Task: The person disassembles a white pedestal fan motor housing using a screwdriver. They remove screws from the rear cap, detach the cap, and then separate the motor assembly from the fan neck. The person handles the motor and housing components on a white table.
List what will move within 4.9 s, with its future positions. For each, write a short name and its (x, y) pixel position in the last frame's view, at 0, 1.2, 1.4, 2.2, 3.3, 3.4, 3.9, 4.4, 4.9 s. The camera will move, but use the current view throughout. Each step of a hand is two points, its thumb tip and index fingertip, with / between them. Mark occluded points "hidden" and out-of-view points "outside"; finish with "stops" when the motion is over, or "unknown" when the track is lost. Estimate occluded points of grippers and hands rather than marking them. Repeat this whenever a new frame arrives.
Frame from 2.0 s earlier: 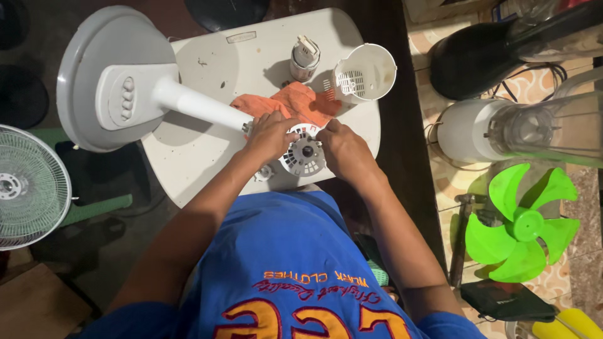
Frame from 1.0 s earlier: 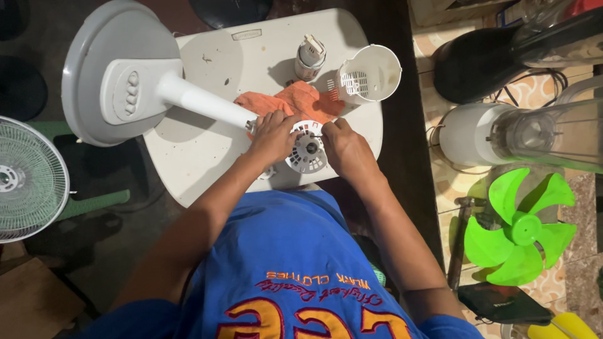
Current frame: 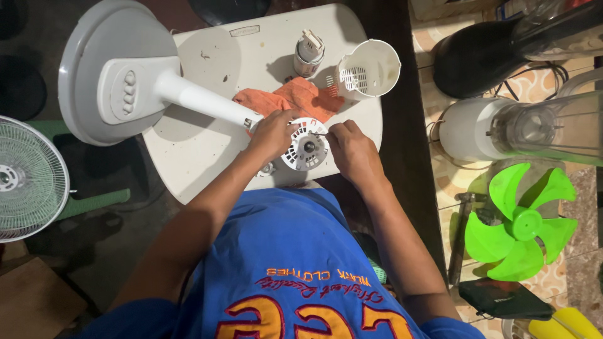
yellow and black screwdriver: (326, 135) (351, 149) (351, 147) (333, 138) (327, 138) stops
right hand: (328, 138)/(333, 135) (354, 152)/(354, 148) (354, 151)/(354, 146) (336, 146)/(334, 138) (335, 150)/(331, 141) (332, 149)/(331, 141) (331, 145)/(330, 139) stops

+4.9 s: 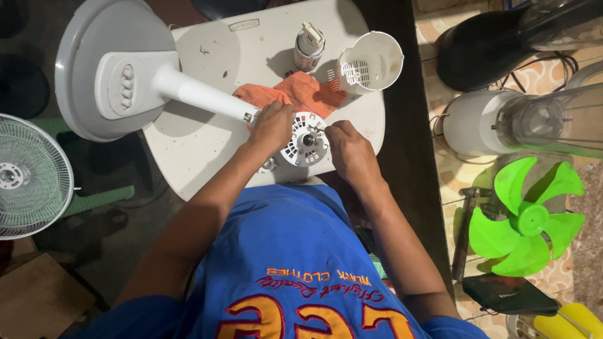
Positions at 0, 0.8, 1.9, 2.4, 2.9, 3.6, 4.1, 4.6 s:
right hand: (332, 139)/(326, 131) (331, 141)/(321, 126) (322, 128)/(327, 126) (318, 132)/(319, 118) (316, 127)/(323, 123) (316, 124)/(322, 121) (318, 123)/(329, 122) (318, 131)/(325, 119)

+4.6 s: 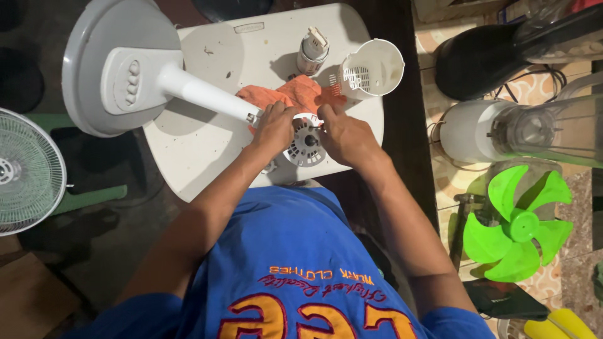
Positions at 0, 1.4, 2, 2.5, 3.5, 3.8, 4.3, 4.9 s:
left hand: (297, 120)/(295, 113) (296, 122)/(298, 113) (288, 113)/(300, 102) (290, 117)/(297, 115) (295, 116)/(299, 112) (295, 116)/(299, 112) (288, 123)/(288, 112) (284, 128)/(283, 120)
right hand: (321, 131)/(327, 120) (318, 122)/(324, 101) (320, 124)/(329, 119) (315, 121)/(331, 119) (321, 128)/(336, 124) (321, 130)/(336, 129) (329, 131)/(342, 132) (326, 132)/(334, 130)

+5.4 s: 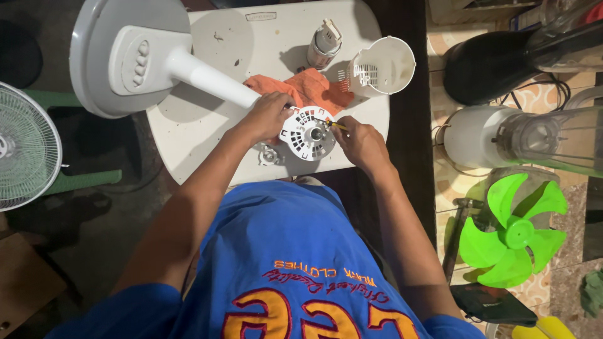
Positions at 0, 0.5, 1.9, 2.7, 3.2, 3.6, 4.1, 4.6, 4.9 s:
yellow and black screwdriver: (336, 125) (332, 129) (334, 130) (335, 133) (338, 131) (337, 135) (326, 136) stops
left hand: (292, 112)/(292, 106) (293, 110)/(292, 107) (272, 109)/(269, 104) (264, 161)/(267, 160) (294, 163)/(292, 156) (299, 135)/(299, 128) stops
right hand: (333, 129)/(340, 127) (328, 133)/(334, 129) (330, 134)/(334, 128) (334, 138)/(338, 132) (334, 137)/(339, 125) (338, 139)/(339, 130) (324, 142)/(323, 131) stops

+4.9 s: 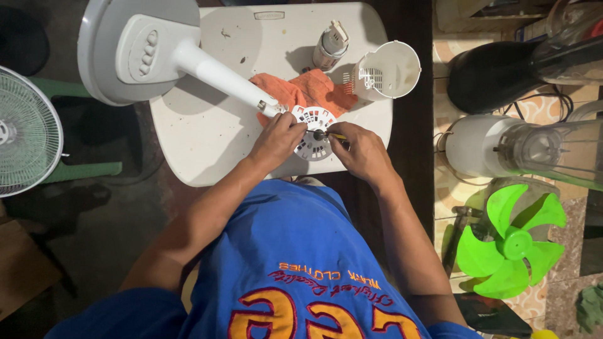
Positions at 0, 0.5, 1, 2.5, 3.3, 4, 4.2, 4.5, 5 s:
yellow and black screwdriver: (333, 135) (328, 132) (325, 133) (312, 127) (313, 126) (314, 126) (312, 128) (315, 130) (307, 130)
right hand: (331, 140)/(330, 130) (325, 139)/(325, 129) (324, 138)/(323, 129) (316, 129)/(327, 130) (314, 129)/(330, 129) (314, 129)/(331, 128) (315, 130)/(328, 128) (318, 134)/(331, 129) (308, 137)/(313, 127)

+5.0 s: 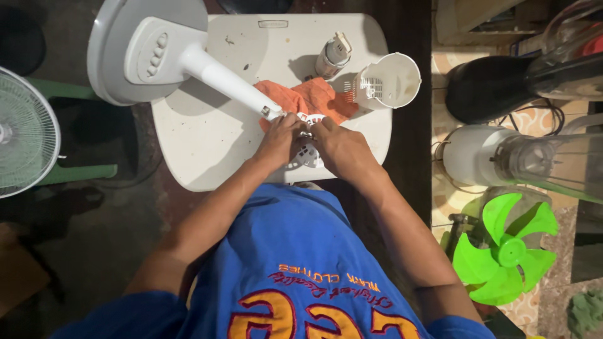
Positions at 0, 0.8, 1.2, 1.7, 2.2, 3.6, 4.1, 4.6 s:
yellow and black screwdriver: (311, 135) (313, 135) (308, 134) (320, 135) (317, 135) (322, 135) (325, 131) (315, 131)
right hand: (312, 142)/(317, 132) (319, 136)/(328, 136) (321, 143)/(311, 129) (316, 136)/(327, 132) (321, 128)/(333, 142) (319, 141)/(333, 132) (319, 136)/(331, 125) (322, 136)/(328, 135)

